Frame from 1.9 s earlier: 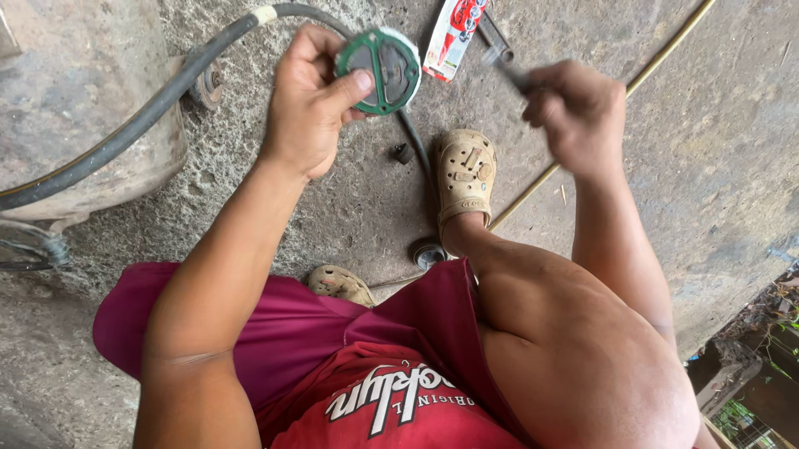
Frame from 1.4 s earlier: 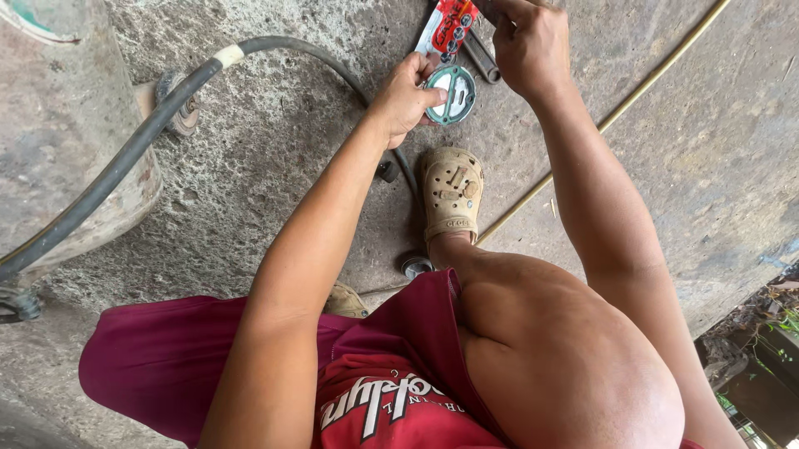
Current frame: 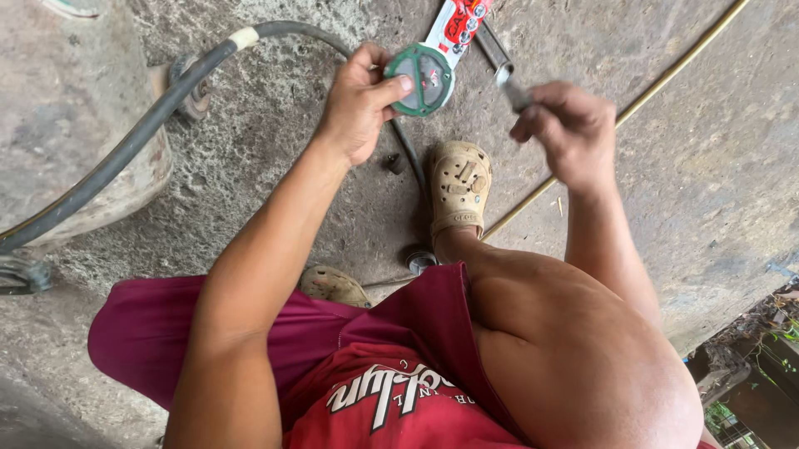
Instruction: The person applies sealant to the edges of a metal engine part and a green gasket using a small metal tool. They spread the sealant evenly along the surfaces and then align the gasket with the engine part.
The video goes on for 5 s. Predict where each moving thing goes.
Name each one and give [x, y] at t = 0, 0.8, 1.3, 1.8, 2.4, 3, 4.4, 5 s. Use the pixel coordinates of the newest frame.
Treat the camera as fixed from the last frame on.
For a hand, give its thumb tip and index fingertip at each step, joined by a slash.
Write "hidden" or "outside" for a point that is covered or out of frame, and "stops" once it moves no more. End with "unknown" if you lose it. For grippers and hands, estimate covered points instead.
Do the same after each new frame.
round metal valve plate with green gasket: [418, 80] [358, 122] [341, 112] [320, 84] [296, 60] [301, 63] [319, 61] [339, 59]
small metal blade: [516, 96] [478, 8] outside [498, 14] [417, 99] [424, 95] [416, 104] [438, 106]
red and white sealant packet: [459, 21] [459, 21] outside outside outside outside hidden hidden
left hand: [415, 72]/[401, 57] [348, 127]/[331, 114] [331, 116]/[314, 104] [306, 93]/[285, 66] [270, 72]/[260, 39] [276, 75]/[264, 44] [296, 72]/[288, 42] [320, 74]/[309, 47]
right hand: [529, 98]/[523, 95] outside outside outside [407, 112]/[402, 91] [415, 109]/[411, 90] [425, 104]/[418, 100] [450, 104]/[440, 99]

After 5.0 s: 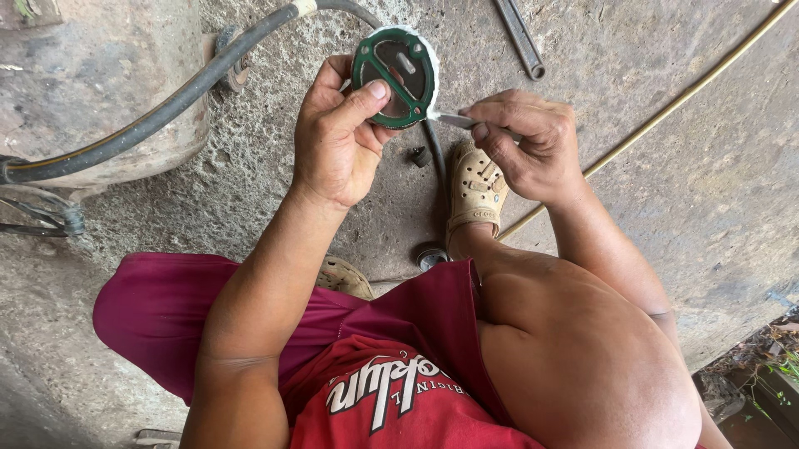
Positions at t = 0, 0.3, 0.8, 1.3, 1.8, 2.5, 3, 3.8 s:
round metal valve plate with green gasket: [393, 77] [392, 59] [403, 58] [406, 59] [414, 60] [415, 55] [416, 51] [421, 45]
small metal blade: [472, 123] [490, 115] [494, 105] [510, 94] [508, 99] [511, 108] [516, 98] [523, 92]
left hand: [377, 88]/[369, 65] [379, 77]/[363, 60] [390, 80]/[376, 62] [397, 79]/[381, 62] [407, 78]/[388, 60] [412, 73]/[393, 57] [412, 71]/[392, 53] [422, 62]/[403, 46]
right hand: [482, 122]/[474, 118] [495, 118]/[489, 110] [487, 113]/[482, 93] [500, 106]/[508, 81] [522, 110]/[511, 89] [505, 118]/[503, 98] [513, 111]/[513, 87] [518, 106]/[519, 80]

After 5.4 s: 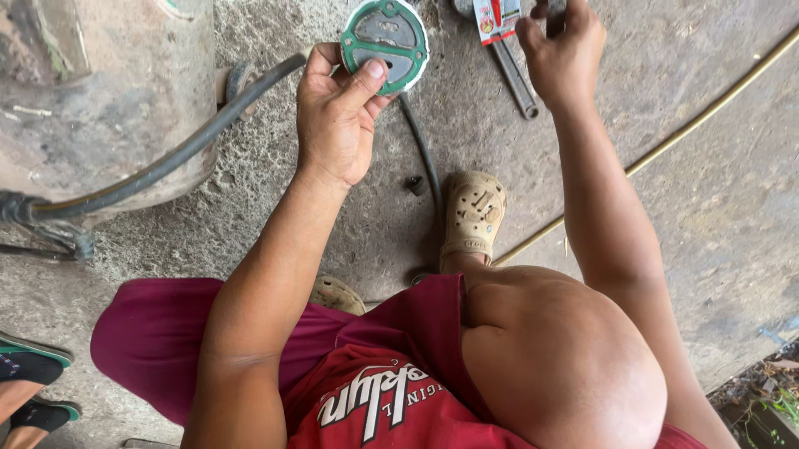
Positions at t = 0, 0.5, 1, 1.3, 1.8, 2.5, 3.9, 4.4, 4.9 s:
round metal valve plate with green gasket: [385, 46] outside outside outside stops
small metal blade: [552, 12] outside [582, 23] [563, 59] [549, 126] [553, 156] [483, 181] [451, 179] [484, 189]
red and white sealant packet: [497, 15] outside [520, 1] [505, 45] [503, 115] [492, 171] [428, 173] [422, 167] [411, 130]
right hand: [522, 12]/outside outside [525, 30]/[535, 18] [510, 67]/[515, 69] [511, 127]/[515, 121] [493, 156]/[498, 153] [503, 211]/[492, 180] [469, 201]/[464, 184] [499, 209]/[488, 190]

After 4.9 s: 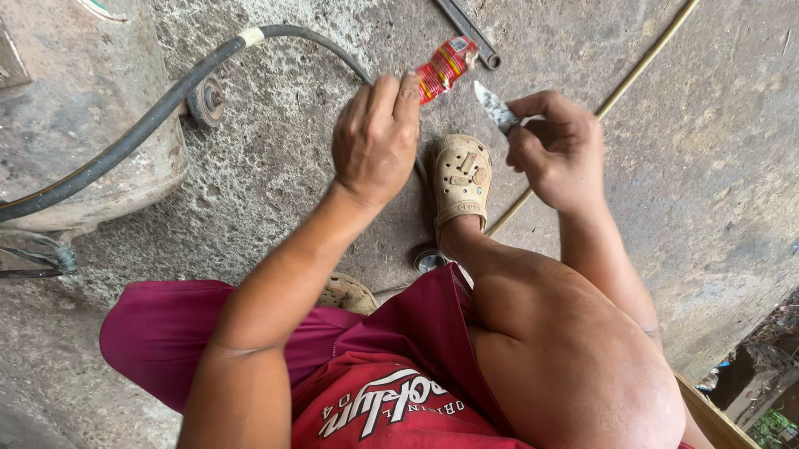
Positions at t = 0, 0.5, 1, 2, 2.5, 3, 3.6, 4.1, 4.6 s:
round metal valve plate with green gasket: outside outside outside outside outside outside [412, 25] [414, 43] [410, 52]
small metal blade: [503, 116] [470, 115] [551, 82] outside outside outside [494, 83] [506, 98] [505, 95]
red and white sealant packet: [432, 77] [414, 80] [462, 46] [480, 22] stops
left hand: [409, 93]/[408, 79] [401, 86]/[393, 77] [483, 14]/[476, 2] unknown
right hand: [520, 131]/[507, 116] [488, 125]/[476, 111] [561, 94]/[559, 83] outside outside outside [494, 97]/[497, 79] [499, 109]/[498, 86] [501, 109]/[503, 84]

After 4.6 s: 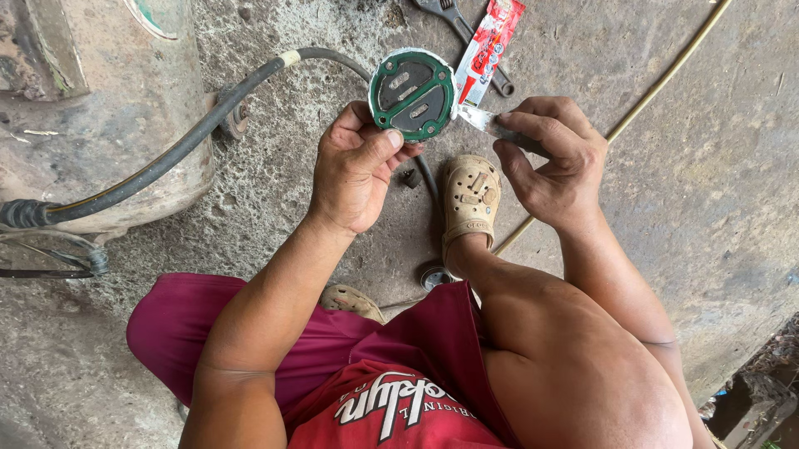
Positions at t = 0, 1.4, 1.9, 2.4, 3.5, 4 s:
small metal blade: [503, 132] [480, 150] [481, 152] [474, 158] [475, 149] [477, 151]
left hand: [394, 136]/[389, 115] [392, 147]/[382, 131] [391, 149]/[379, 132] [390, 148]/[377, 131] [393, 140]/[377, 125] [396, 140]/[380, 124]
right hand: [499, 145]/[502, 122] [496, 161]/[484, 148] [482, 167]/[480, 145] [484, 168]/[474, 150] [486, 160]/[478, 139] [487, 162]/[479, 140]

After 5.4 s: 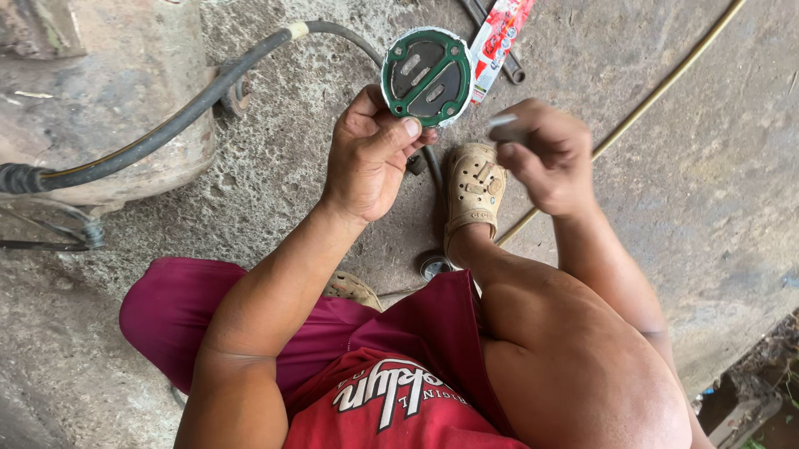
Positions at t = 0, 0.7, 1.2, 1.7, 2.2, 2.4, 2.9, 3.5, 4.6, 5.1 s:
round metal valve plate with green gasket: [426, 77] [448, 120] [407, 93] [409, 95] [400, 86] [404, 86] [403, 78] [399, 70] [398, 94] [405, 89]
small metal blade: [504, 126] [511, 55] [487, 135] [482, 135] [479, 141] [475, 139] [477, 138] [471, 132] [465, 122] [473, 130]
left hand: [409, 127]/[406, 101] [440, 121]/[435, 82] [394, 97]/[385, 66] [395, 103]/[379, 61] [388, 94]/[366, 54] [389, 92]/[367, 52] [391, 86]/[364, 48] [388, 79]/[360, 42] [384, 99]/[373, 48] [393, 95]/[373, 46]
right hand: [498, 142]/[496, 109] [472, 121]/[495, 3] [502, 141]/[498, 136] [481, 145]/[486, 129] [486, 151]/[484, 131] [477, 150]/[478, 129] [488, 146]/[485, 128] [481, 148]/[479, 126] [479, 127]/[467, 129] [496, 128]/[481, 129]

